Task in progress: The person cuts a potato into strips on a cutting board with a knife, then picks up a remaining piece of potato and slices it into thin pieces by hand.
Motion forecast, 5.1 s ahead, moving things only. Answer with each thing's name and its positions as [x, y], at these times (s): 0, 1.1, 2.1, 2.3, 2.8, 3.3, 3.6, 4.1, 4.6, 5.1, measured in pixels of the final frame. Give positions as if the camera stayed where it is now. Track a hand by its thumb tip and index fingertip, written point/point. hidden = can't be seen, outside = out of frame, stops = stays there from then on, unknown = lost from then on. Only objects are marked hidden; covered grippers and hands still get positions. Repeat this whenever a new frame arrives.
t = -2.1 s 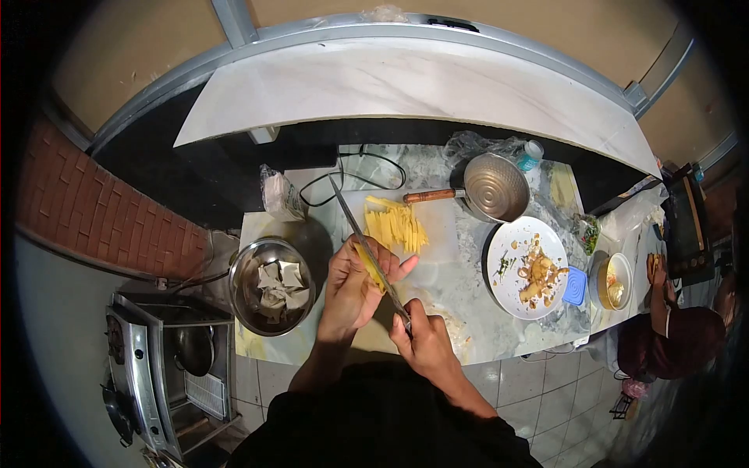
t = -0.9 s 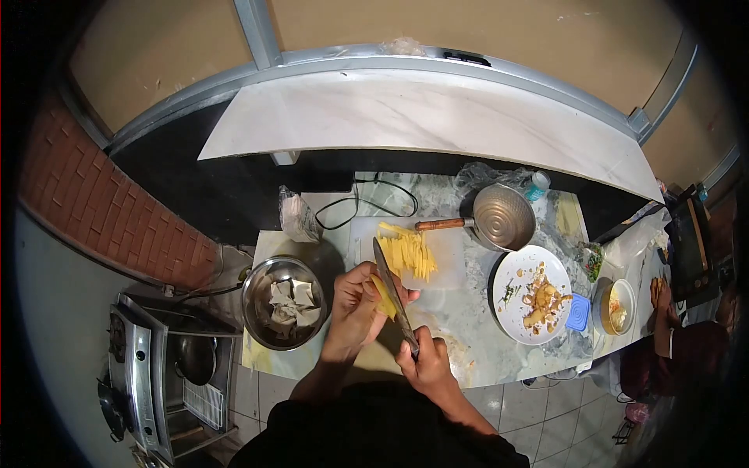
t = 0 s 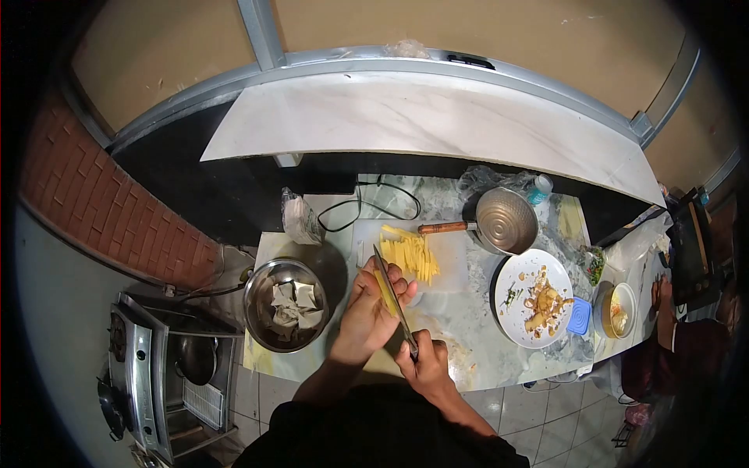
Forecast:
kitchen knife: [396, 300] [383, 299] [387, 310] [385, 306] [383, 305] [380, 305] [377, 302] [373, 289] stops
peeled potato piece: [386, 292] [359, 287] [360, 294] [366, 288] [364, 284] [362, 288] [365, 292] [375, 299] stops
left hand: [367, 281]/[385, 270] [363, 291]/[365, 276] [355, 295]/[353, 270] [350, 270]/[355, 256] [338, 247]/[362, 261] [330, 250]/[355, 267] [333, 254]/[361, 275] [344, 265]/[373, 285] [341, 269]/[372, 287] [337, 271]/[374, 289]

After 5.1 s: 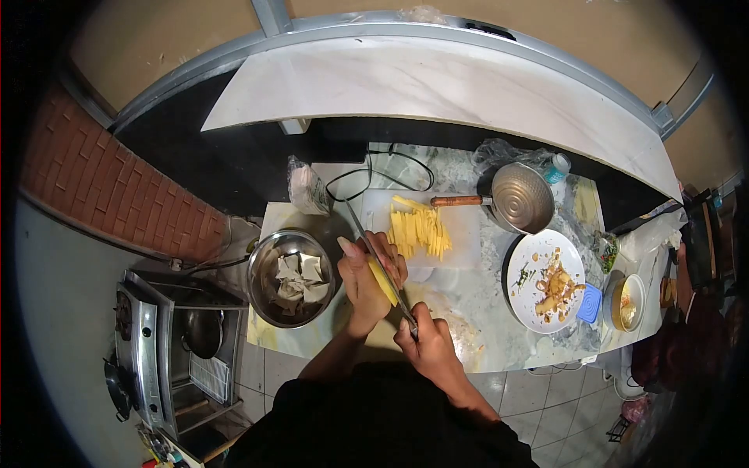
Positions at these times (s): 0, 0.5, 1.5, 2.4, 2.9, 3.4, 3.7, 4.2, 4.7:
kitchen knife: [383, 269] [386, 276] [385, 281] [380, 278] [380, 274] [370, 277] [372, 282] [377, 287] [376, 280]
peeled potato piece: [382, 281] [381, 281] [380, 284] [384, 276] [378, 278] [370, 271] [370, 277] [368, 279] [370, 267]
left hand: [343, 245]/[384, 265] [344, 253]/[383, 265] [343, 267]/[381, 269] [338, 238]/[388, 265] [339, 250]/[377, 265] [336, 215]/[371, 255] [319, 221]/[360, 255] [314, 242]/[358, 256] [328, 215]/[365, 255]

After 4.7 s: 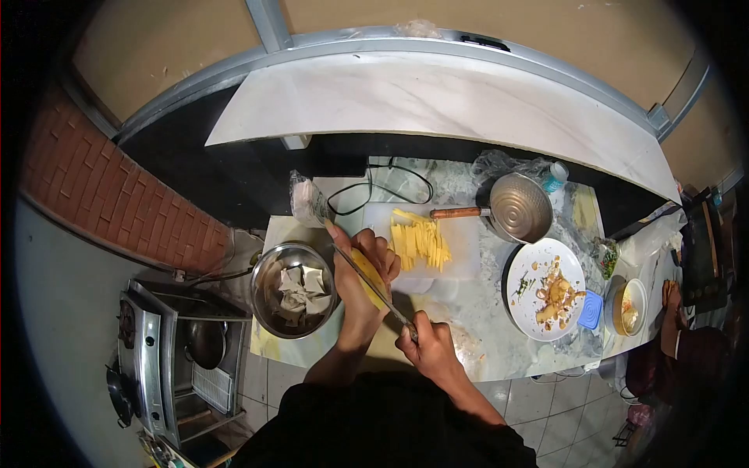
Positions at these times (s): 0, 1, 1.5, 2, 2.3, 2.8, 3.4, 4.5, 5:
kitchen knife: [376, 291] [370, 288] [379, 293] [381, 280] [402, 273] [391, 271] [389, 267] stops
peeled potato piece: [369, 278] [362, 274] [363, 273] [372, 265] [390, 257] [379, 253] [380, 250] stops
left hand: [328, 229]/[364, 267] [331, 234]/[365, 259] [323, 239]/[361, 260] [334, 231]/[372, 239] [376, 246]/[394, 243] [378, 254]/[375, 245] [382, 258]/[373, 239] stops
right hand: [403, 328]/[416, 329] [402, 327]/[414, 323] [398, 328]/[411, 326] [404, 326]/[416, 322] [414, 320]/[423, 316] [402, 305]/[409, 300] [400, 302]/[407, 297] stops

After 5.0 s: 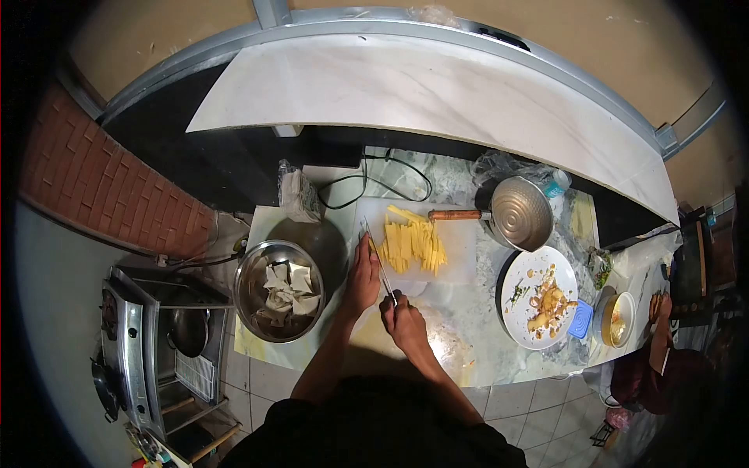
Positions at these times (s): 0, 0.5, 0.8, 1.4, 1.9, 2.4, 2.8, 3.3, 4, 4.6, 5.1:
kitchen knife: [380, 263] [381, 263] [379, 255] [378, 247] [379, 247] [377, 245] [378, 246] [377, 248] [379, 249] [437, 263] [470, 273]
round potato slice: hidden hidden hidden hidden hidden hidden hidden hidden [369, 251] [394, 254] [459, 253]
left hand: [374, 256]/[367, 236] [375, 256]/[370, 237] [376, 257]/[370, 238] [376, 257]/[369, 238] [376, 256]/[372, 238] [375, 257]/[370, 239] [376, 257]/[372, 239] [375, 259]/[370, 240] [370, 260]/[361, 239] [395, 265]/[389, 237] [464, 257]/[465, 241]
right hand: [390, 306]/[396, 300] [390, 305]/[396, 301] [387, 297]/[394, 293] [387, 288]/[391, 284] [386, 291]/[391, 286] [380, 283]/[389, 281] [384, 281]/[390, 284] [382, 287]/[390, 286] [384, 286]/[392, 287] [435, 301]/[440, 310] [463, 310]/[462, 312]

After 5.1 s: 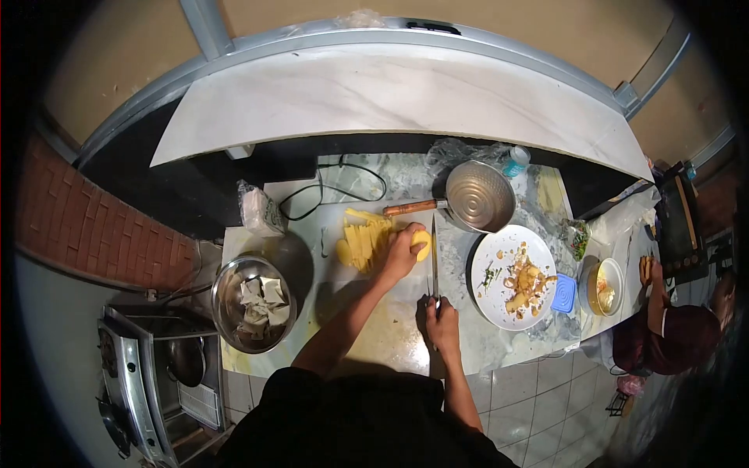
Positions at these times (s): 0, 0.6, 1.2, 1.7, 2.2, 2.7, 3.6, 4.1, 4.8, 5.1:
kitchen knife: [434, 263] [417, 261] [379, 272] [352, 272] [348, 262] [344, 260] [344, 260] [347, 260] [340, 258] [340, 256]
peeled potato piece: [344, 252] [341, 250] [337, 252] [322, 259] [336, 257] stops
left hand: [425, 248]/[423, 232] [352, 254]/[349, 251] [342, 259]/[340, 242] [320, 259]/[317, 250] [338, 260]/[333, 246] [335, 262]/[334, 251] [338, 260]/[339, 252] [336, 264]/[336, 251] stops
right hand: [432, 301]/[433, 302] [418, 301]/[421, 304] [389, 313]/[396, 317] [363, 309]/[366, 308] [360, 299]/[364, 298] [354, 296]/[359, 295] [350, 300]/[363, 299] [352, 297]/[363, 300] [346, 297]/[358, 296] [345, 300]/[357, 296]

